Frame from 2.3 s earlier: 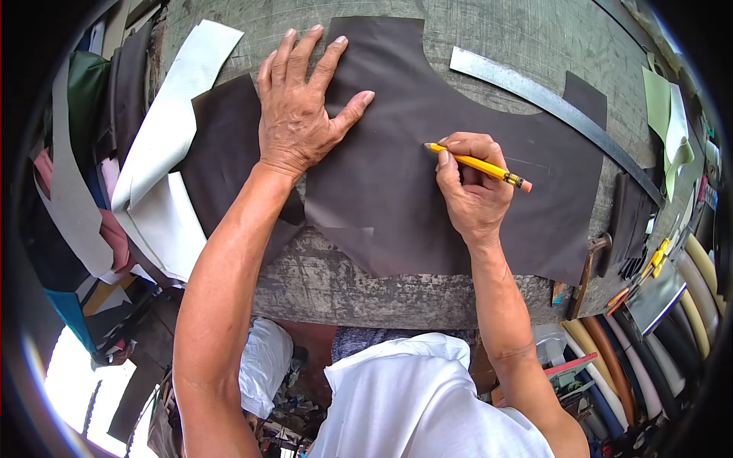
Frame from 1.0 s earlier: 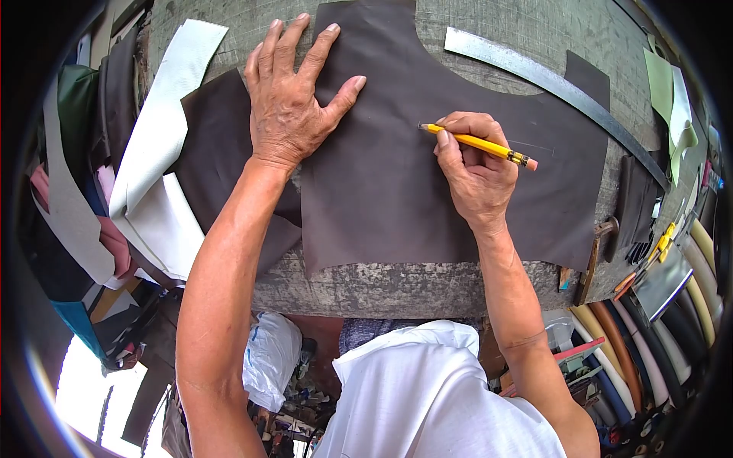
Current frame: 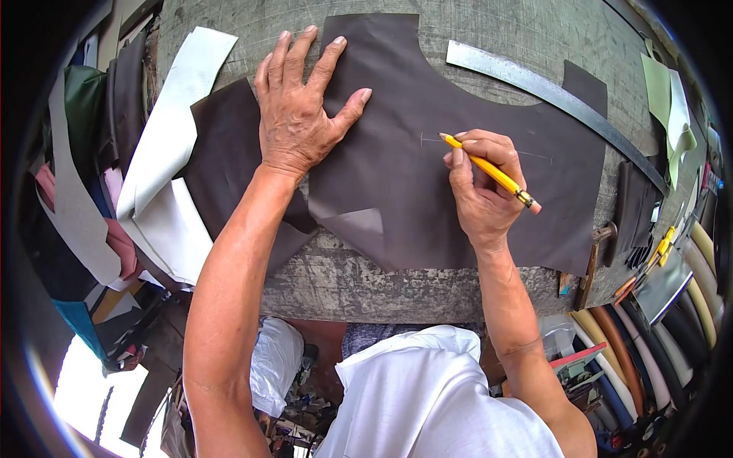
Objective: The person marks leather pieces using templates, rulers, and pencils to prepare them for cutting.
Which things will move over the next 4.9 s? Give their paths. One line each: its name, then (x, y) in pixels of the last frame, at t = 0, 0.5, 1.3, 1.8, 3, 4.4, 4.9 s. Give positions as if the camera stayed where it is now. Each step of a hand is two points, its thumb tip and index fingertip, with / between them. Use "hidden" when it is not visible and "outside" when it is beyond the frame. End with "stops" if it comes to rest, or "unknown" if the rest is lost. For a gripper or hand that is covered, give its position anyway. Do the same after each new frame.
yellow pencil: (491, 171) (484, 165) (478, 158) (483, 160) (482, 166) (473, 170) (606, 195)
right hand: (453, 153)/(464, 144) (446, 152)/(454, 146) (442, 151)/(447, 143) (447, 152)/(452, 145) (444, 155)/(451, 149) (441, 157)/(447, 153) (586, 179)/(594, 173)

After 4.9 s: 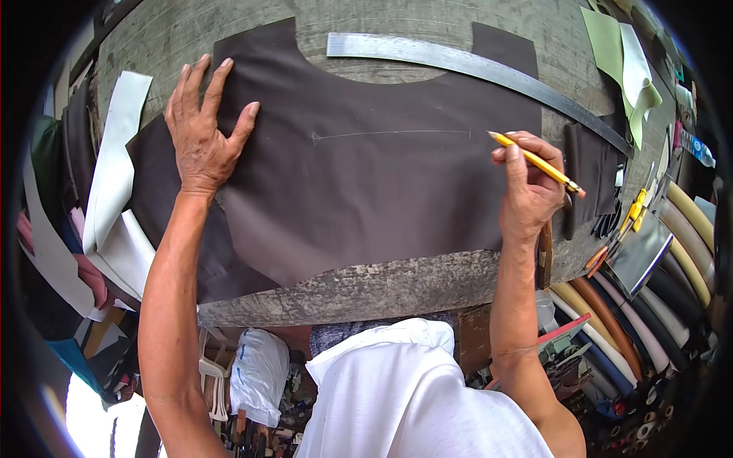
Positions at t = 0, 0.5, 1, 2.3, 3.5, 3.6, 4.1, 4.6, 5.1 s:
yellow pencil: (538, 161) (517, 162) (516, 163) (523, 128) (519, 130) (521, 132) (521, 132) (547, 114) (444, 234)
right hand: (509, 147)/(519, 139) (489, 144)/(500, 142) (489, 146)/(500, 143) (491, 134)/(495, 127) (488, 136)/(491, 129) (488, 137)/(492, 131) (489, 136)/(493, 132) (532, 119)/(526, 119) (447, 244)/(448, 222)

